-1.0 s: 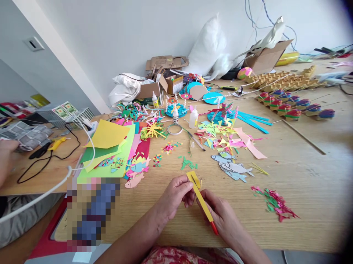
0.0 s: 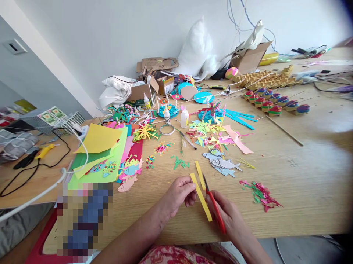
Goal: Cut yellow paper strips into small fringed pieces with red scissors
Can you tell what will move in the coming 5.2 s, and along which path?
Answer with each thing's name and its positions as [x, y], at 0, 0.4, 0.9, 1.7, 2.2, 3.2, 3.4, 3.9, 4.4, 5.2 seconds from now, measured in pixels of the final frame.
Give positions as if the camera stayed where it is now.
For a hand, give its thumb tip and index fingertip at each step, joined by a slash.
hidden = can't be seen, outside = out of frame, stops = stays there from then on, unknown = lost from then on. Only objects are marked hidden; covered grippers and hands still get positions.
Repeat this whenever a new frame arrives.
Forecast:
red scissors: [215, 207] [202, 174] [190, 173] [197, 209] [199, 207] [199, 209] [201, 208] [205, 212] stops
yellow paper strip: [201, 197] [191, 200] [172, 192] [177, 181] [180, 182] [182, 180] [183, 181] [180, 181] [185, 183] [185, 182]
left hand: [198, 185]/[197, 193] [190, 191]/[188, 196] [179, 183]/[179, 191] [178, 185]/[176, 194] [179, 185]/[178, 192] [182, 184]/[182, 190] [182, 184]/[183, 190] [181, 182]/[181, 189] [185, 185]/[185, 192] [184, 183]/[184, 190]
right hand: [206, 195]/[206, 206] [190, 179]/[195, 174] [180, 175]/[185, 172] [188, 200]/[196, 210] [190, 198]/[199, 210] [191, 199]/[198, 210] [193, 199]/[198, 210] [195, 202]/[201, 214] [194, 201]/[199, 213] [194, 202]/[198, 213]

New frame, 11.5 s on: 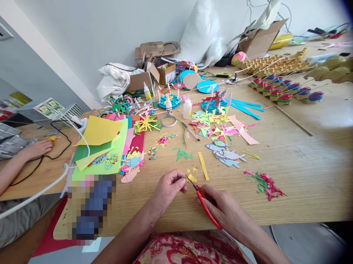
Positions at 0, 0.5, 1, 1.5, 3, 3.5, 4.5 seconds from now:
red scissors: [205, 204] [209, 204] [193, 167] [186, 167] [193, 196] [188, 197] [178, 173]
small yellow paper piece: hidden hidden [181, 172] [176, 172] [173, 172] [166, 173] [168, 177]
left hand: [188, 180]/[187, 184] [186, 178]/[186, 182] [178, 174]/[179, 178] [177, 174]/[177, 179] [174, 173]/[174, 178] [166, 175]/[165, 180] [168, 179]/[168, 185]
right hand: [199, 195]/[203, 205] [201, 193]/[206, 205] [183, 172]/[186, 168] [179, 171]/[180, 168] [184, 188]/[194, 198] [179, 191]/[187, 198] [168, 177]/[174, 175]

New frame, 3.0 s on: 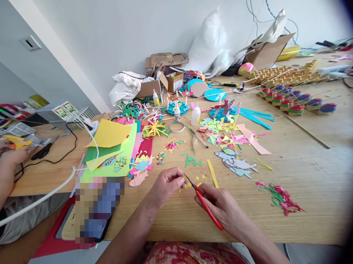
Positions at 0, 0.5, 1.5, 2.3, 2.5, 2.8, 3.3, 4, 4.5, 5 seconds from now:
red scissors: [205, 205] [199, 205] [188, 179] [191, 179] [195, 197] [194, 201] [195, 202] [198, 205] stops
small yellow paper piece: [184, 178] [176, 178] [178, 182] [180, 180] [176, 180] [178, 177] [177, 177] [179, 181] stops
left hand: [185, 179]/[185, 184] [177, 180]/[176, 186] [178, 185]/[178, 191] [181, 182]/[179, 188] [176, 179]/[176, 184] [177, 178]/[177, 183] [178, 179]/[178, 185] [180, 184]/[179, 188] [178, 183]/[177, 186] [178, 182]/[177, 186]
right hand: [195, 195]/[205, 206] [189, 198]/[198, 206] [179, 183]/[184, 181] [181, 181]/[187, 182] [186, 189]/[192, 196] [187, 193]/[194, 202] [188, 195]/[194, 203] [192, 198]/[198, 206] [192, 199]/[200, 209] [189, 199]/[197, 208]

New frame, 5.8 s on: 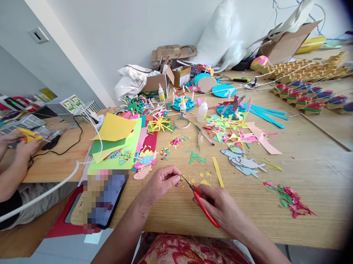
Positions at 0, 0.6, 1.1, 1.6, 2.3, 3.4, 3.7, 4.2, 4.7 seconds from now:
red scissors: [201, 202] [192, 179] [194, 175] [191, 178] [202, 192] [201, 201] [201, 202] [210, 200] [230, 206]
small yellow paper piece: [182, 177] [181, 180] [183, 178] [184, 178] [182, 174] [182, 174] [182, 176] [170, 164] [163, 149]
left hand: [181, 178]/[181, 181] [177, 182]/[180, 187] [180, 179]/[183, 182] [182, 180]/[187, 184] [181, 177]/[180, 182] [183, 178]/[181, 183] [182, 179]/[180, 183] [169, 165]/[170, 170] [161, 150]/[162, 154]
right hand: [194, 196]/[203, 207] [185, 181]/[186, 180] [185, 177]/[188, 176] [188, 178]/[190, 180] [191, 183]/[196, 190] [192, 192]/[199, 205] [192, 194]/[201, 206] [199, 192]/[207, 203] [217, 196]/[225, 208]

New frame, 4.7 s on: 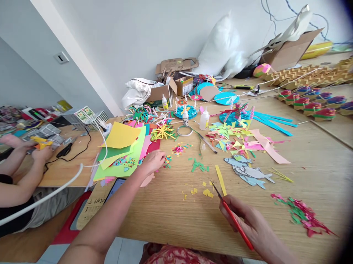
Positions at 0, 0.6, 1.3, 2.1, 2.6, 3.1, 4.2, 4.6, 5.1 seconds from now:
red scissors: [233, 218] [239, 219] [231, 208] [201, 186] [202, 186] [201, 188] [203, 208] [204, 210] [205, 212]
small yellow paper piece: hidden hidden [197, 182] [193, 181] [192, 184] [191, 187] [187, 181] [187, 182] [185, 185]
left hand: [163, 158]/[165, 161] [195, 190]/[197, 191] [195, 185]/[197, 187] [190, 188]/[195, 187] [192, 189]/[193, 184] [190, 188]/[191, 194] [187, 183]/[189, 190] [188, 185]/[189, 192] [186, 188]/[186, 193]
right hand: [218, 206]/[228, 220] [224, 208]/[230, 220] [216, 202]/[222, 207] [193, 186]/[196, 185] [194, 185]/[198, 186] [194, 187]/[196, 186] [196, 199]/[201, 207] [198, 201]/[203, 212] [198, 204]/[205, 215]

